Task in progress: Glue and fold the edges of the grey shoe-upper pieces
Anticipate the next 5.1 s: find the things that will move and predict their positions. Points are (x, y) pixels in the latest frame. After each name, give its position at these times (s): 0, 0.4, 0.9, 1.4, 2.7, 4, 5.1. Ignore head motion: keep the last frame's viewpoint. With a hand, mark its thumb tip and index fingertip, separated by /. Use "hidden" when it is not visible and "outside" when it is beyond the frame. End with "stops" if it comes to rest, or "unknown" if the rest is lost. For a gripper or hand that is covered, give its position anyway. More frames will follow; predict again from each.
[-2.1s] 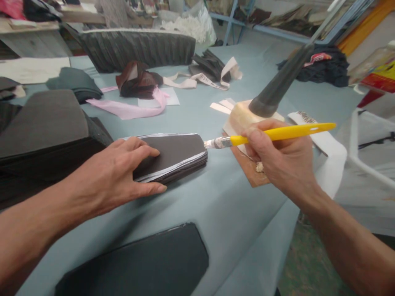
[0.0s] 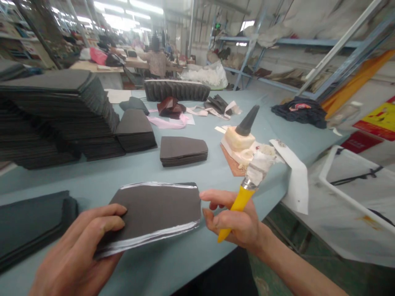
yellow-handled glue brush: (244, 196) (237, 212) (248, 214) (257, 216) (212, 181) (207, 186) (209, 184)
grey shoe-upper piece: (154, 214) (149, 231) (160, 239) (169, 245) (168, 197) (168, 200) (168, 200)
left hand: (120, 236)/(123, 229) (113, 255)/(117, 251) (100, 258)/(91, 243) (108, 288)/(111, 291) (138, 211)/(135, 210) (140, 214)/(141, 212) (141, 218)/(142, 213)
right hand: (208, 213)/(210, 228) (197, 231)/(188, 236) unknown

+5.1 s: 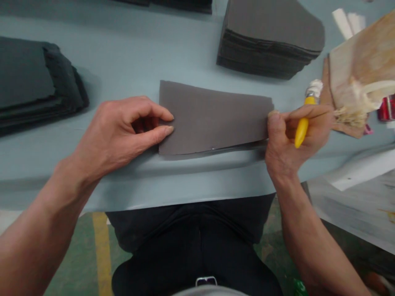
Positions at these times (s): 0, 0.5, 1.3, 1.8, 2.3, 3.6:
yellow-handled glue brush: (307, 113) (315, 110) (310, 109) (311, 108) (311, 109) (308, 108)

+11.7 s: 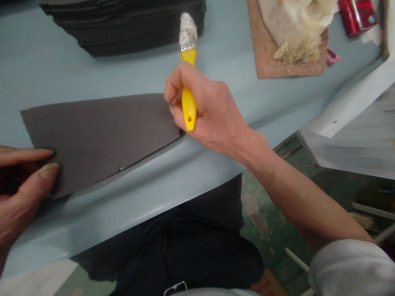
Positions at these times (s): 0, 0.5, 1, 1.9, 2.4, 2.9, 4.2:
yellow-handled glue brush: (188, 72) (188, 72) (189, 82) (198, 82) (165, 84) (171, 89) (164, 88)
grey shoe-upper piece: (106, 140) (106, 141) (111, 144) (114, 139) (100, 146) (106, 147) (96, 144)
right hand: (179, 112)/(171, 105) (179, 113)/(169, 107) (178, 115)/(167, 109) (182, 111)/(178, 107) (142, 120)/(145, 119) (147, 119)/(157, 115) (135, 120)/(152, 116)

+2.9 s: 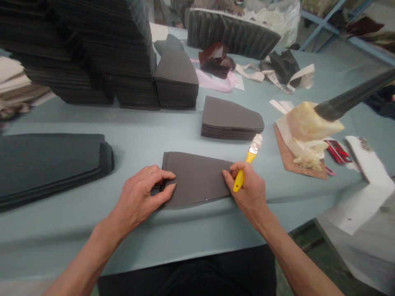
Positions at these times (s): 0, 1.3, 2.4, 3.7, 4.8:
yellow-handled glue brush: (248, 162) (250, 162) (249, 162) (230, 168) (232, 166)
left hand: (172, 183)/(173, 180) (195, 186)/(198, 185) (202, 179)/(205, 174) (210, 181)/(214, 160) (209, 176)/(192, 151)
right hand: (226, 171)/(231, 170) (225, 171)/(230, 170) (229, 168)/(230, 170) (212, 179)/(214, 173) (213, 176)/(217, 165)

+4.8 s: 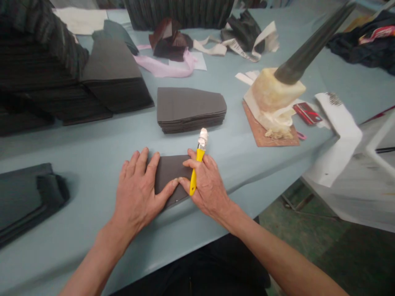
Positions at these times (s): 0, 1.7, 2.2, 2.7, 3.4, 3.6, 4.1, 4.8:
yellow-handled glue brush: (198, 161) (213, 160) (211, 159) (210, 159) (225, 162) (223, 162) (215, 177) (131, 179)
dark charcoal fabric piece: (17, 194) (17, 194) (17, 194) (17, 194) outside outside outside (48, 242)
right hand: (181, 177)/(182, 165) (188, 171)/(198, 157) (189, 170)/(196, 156) (188, 172)/(193, 159) (197, 173)/(208, 160) (198, 172)/(209, 160) (185, 191)/(194, 183) (114, 194)/(119, 193)

